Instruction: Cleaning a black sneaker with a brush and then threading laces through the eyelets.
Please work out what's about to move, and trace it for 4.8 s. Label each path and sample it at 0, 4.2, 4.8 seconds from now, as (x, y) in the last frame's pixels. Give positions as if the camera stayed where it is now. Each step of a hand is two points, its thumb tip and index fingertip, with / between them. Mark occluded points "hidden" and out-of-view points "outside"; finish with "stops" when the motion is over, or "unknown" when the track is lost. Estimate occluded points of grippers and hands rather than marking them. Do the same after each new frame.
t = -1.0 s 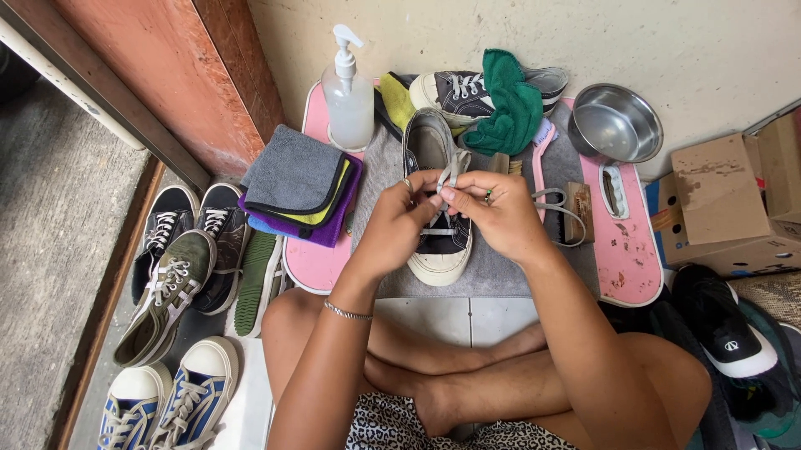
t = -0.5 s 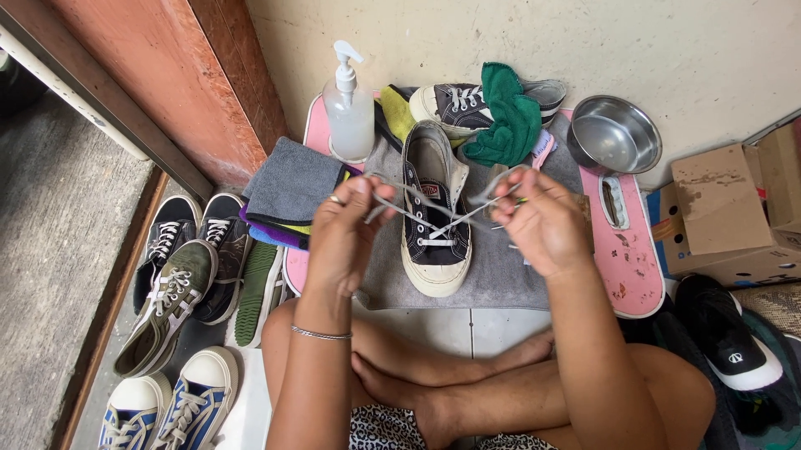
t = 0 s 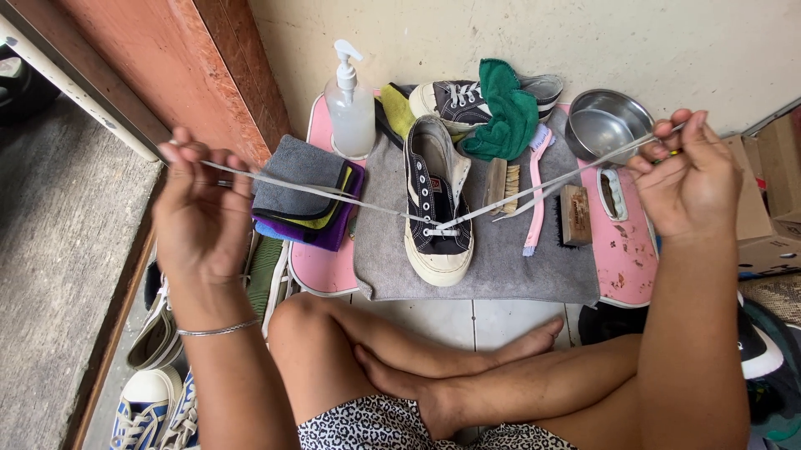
left hand: (171, 149)/(182, 134) (166, 120)/(168, 112) (398, 223)/(409, 218)
right hand: (698, 115)/(683, 120) (662, 134)/(655, 127) (475, 221)/(470, 218)

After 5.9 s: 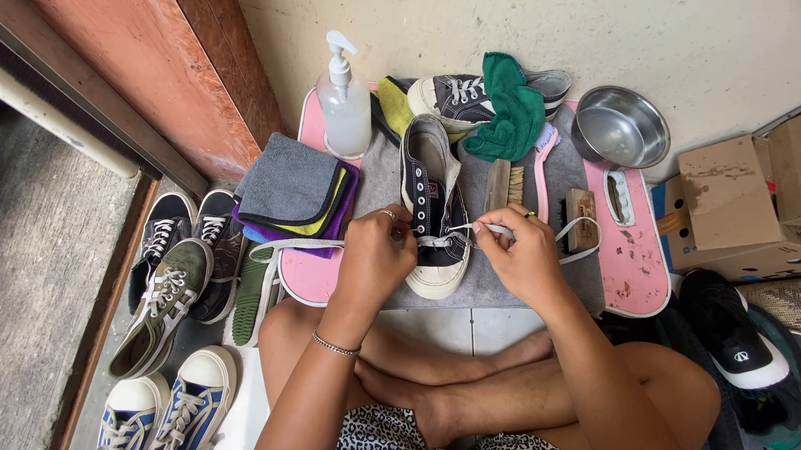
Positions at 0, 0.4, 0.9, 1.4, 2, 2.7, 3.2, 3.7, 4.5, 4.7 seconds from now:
white shoelace: (437, 239) (438, 240) (430, 238) (429, 238) (425, 236) (473, 156) (469, 154) (462, 153) (448, 158) (442, 160)
left hand: (408, 239)/(410, 228) (414, 236)/(419, 223) (399, 229)/(431, 196) (412, 223)/(426, 199) (415, 219)/(418, 198) (434, 269)/(420, 200) (443, 257)/(434, 193) (449, 176)/(447, 184) (455, 106)/(465, 90) (447, 106)/(463, 83)
right hand: (479, 229)/(477, 229) (464, 236)/(461, 233) (442, 221)/(446, 216) (441, 224)/(447, 226) (431, 228)/(432, 227) outside unknown

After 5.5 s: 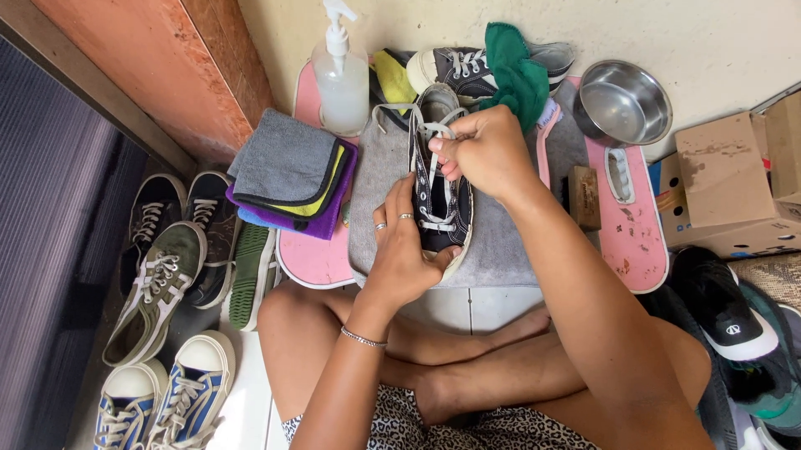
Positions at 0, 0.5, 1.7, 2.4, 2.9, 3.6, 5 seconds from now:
white shoelace: (436, 169) (443, 176) (441, 200) (441, 210) (451, 208) (450, 210) (445, 219)
left hand: (460, 253)/(413, 172) (414, 222)/(433, 213) (417, 206)/(425, 200) (422, 213)/(433, 206) (441, 204)/(443, 199) (441, 195)/(439, 194) (441, 196)/(443, 191)
right hand: (438, 145)/(437, 150) (470, 185)/(463, 162) (466, 204)/(460, 206) (456, 211)/(454, 206) (466, 210)/(460, 217) (466, 214)/(463, 204) (457, 221)/(456, 214)

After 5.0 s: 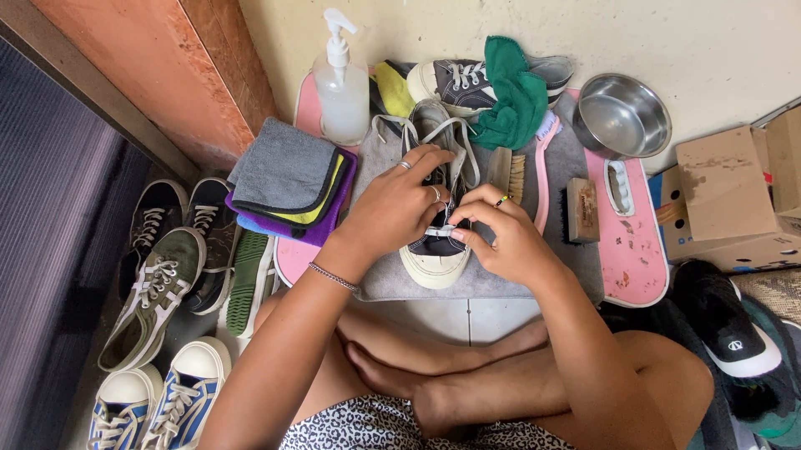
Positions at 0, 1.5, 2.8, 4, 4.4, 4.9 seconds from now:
white shoelace: (443, 228) (448, 220) (434, 197) (440, 195) (456, 183) (474, 178)
left hand: (439, 205)/(441, 200) (442, 213)/(441, 212) (442, 183)/(441, 163) (432, 233)/(430, 191) (434, 202)/(432, 195) (435, 198)/(426, 185)
right hand: (455, 230)/(453, 222) (459, 212)/(459, 220) (440, 202)/(450, 195) (449, 187)/(456, 183) (470, 174)/(469, 166) (505, 137)/(487, 163)

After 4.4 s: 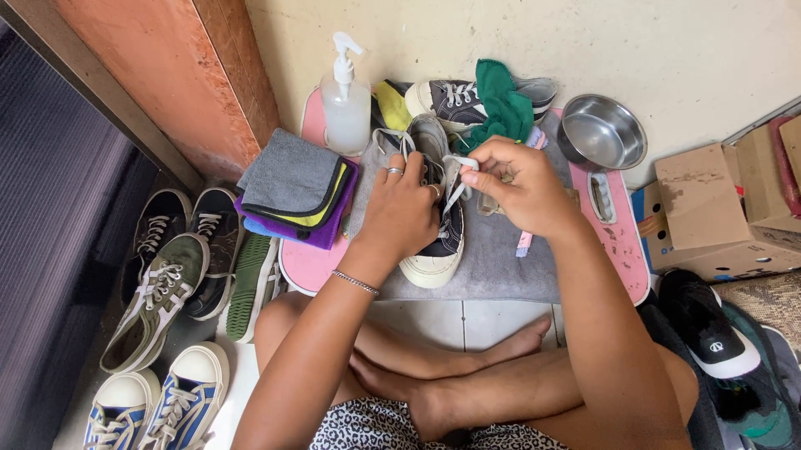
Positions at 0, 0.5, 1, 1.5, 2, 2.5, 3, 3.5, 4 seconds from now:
white shoelace: (454, 190) (471, 184) (472, 181) (440, 168) (460, 193) (467, 181) (424, 183) (469, 211) (444, 222)
left hand: (434, 209)/(432, 203) (434, 207)/(426, 195) (435, 204)/(425, 193) (437, 179)/(439, 182) (454, 155)/(498, 117) (443, 155)/(449, 167) (424, 131)/(429, 129) (400, 224)/(408, 195) (316, 169)/(326, 180)
right hand: (467, 181)/(467, 174) (499, 147)/(483, 171) (498, 138)/(483, 163) (458, 139)/(450, 149) (457, 157)/(447, 163) (502, 125)/(477, 139) (446, 215)/(447, 155) (699, 106)/(682, 140) outside/(757, 143)

